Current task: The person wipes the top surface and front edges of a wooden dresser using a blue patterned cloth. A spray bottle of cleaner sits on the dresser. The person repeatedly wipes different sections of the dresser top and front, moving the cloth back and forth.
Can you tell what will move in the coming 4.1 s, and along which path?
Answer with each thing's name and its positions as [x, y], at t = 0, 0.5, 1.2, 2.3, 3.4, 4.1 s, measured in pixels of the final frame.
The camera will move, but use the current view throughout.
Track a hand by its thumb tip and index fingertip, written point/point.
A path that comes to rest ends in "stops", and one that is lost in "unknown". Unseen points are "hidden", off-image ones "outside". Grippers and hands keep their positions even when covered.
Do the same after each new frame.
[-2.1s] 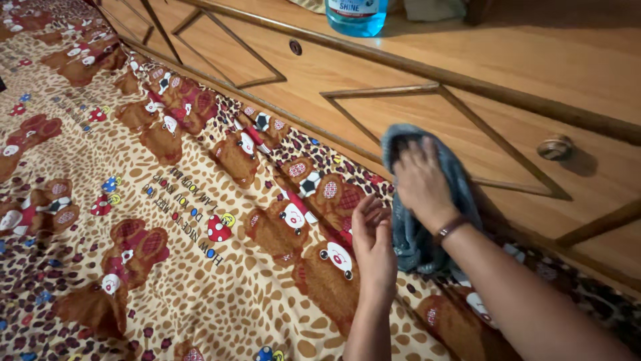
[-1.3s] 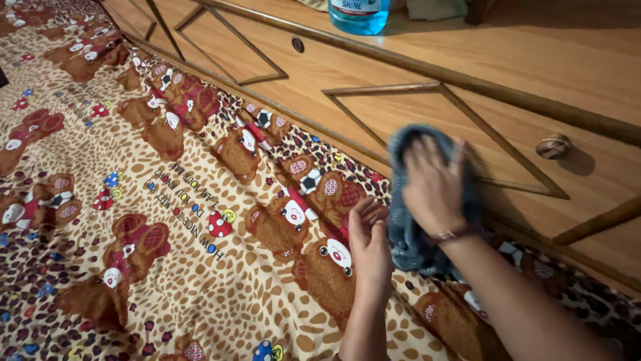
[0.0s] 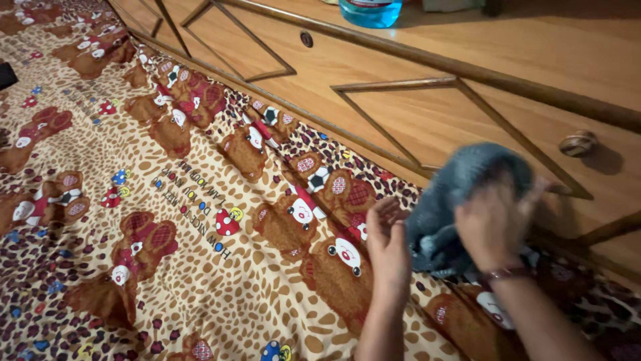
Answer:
blue patterned cloth: [459, 209] [420, 171] [500, 243] [463, 233] [466, 243] [487, 264]
left hand: [399, 221]/[394, 200] [394, 218]/[387, 196] [402, 223]/[399, 207] [408, 220]/[406, 209] [407, 225]/[406, 214] [410, 236]/[409, 225]
right hand: [464, 196]/[477, 169] [382, 140]/[392, 129] [559, 237]/[552, 226] [433, 202]/[431, 195] [434, 244]/[453, 217] [525, 267]/[539, 259]

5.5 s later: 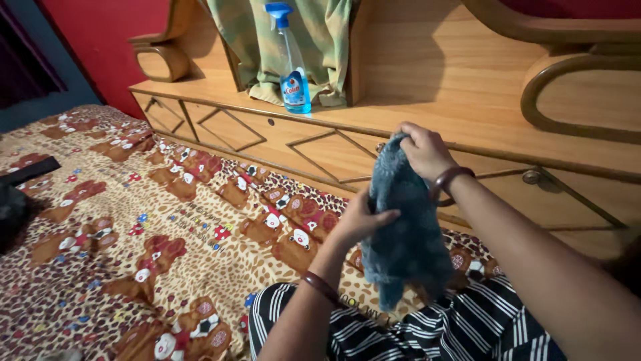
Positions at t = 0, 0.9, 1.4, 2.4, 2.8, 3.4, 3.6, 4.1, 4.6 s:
blue patterned cloth: [404, 223] [380, 151] [349, 171] [381, 142] [415, 158] [376, 141] [386, 146] stops
left hand: [399, 213]/[391, 184] [331, 134]/[329, 129] [353, 125]/[350, 122] [350, 115]/[350, 107] stops
right hand: [404, 140]/[395, 139] [393, 83]/[388, 81] [360, 147]/[357, 151] [363, 116]/[366, 112] [390, 126]/[393, 120] [362, 107]/[369, 106] [363, 118]/[367, 115] [371, 110]/[380, 100] [363, 122]/[366, 115]

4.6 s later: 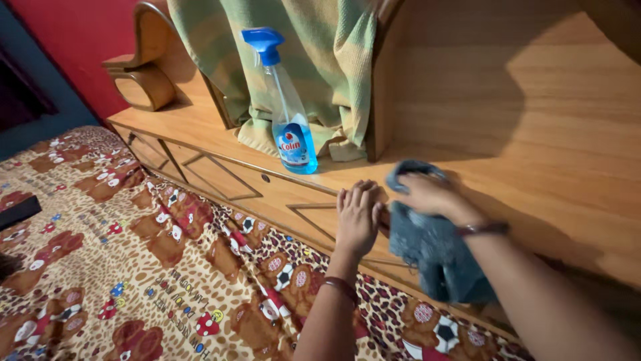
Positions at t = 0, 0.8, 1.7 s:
blue patterned cloth: [433, 239] [395, 230] [383, 232]
left hand: [379, 204]/[376, 185] [380, 205]/[372, 183] [347, 195]/[342, 174]
right hand: [394, 196]/[397, 181] [373, 180]/[380, 165] [346, 198]/[357, 181]

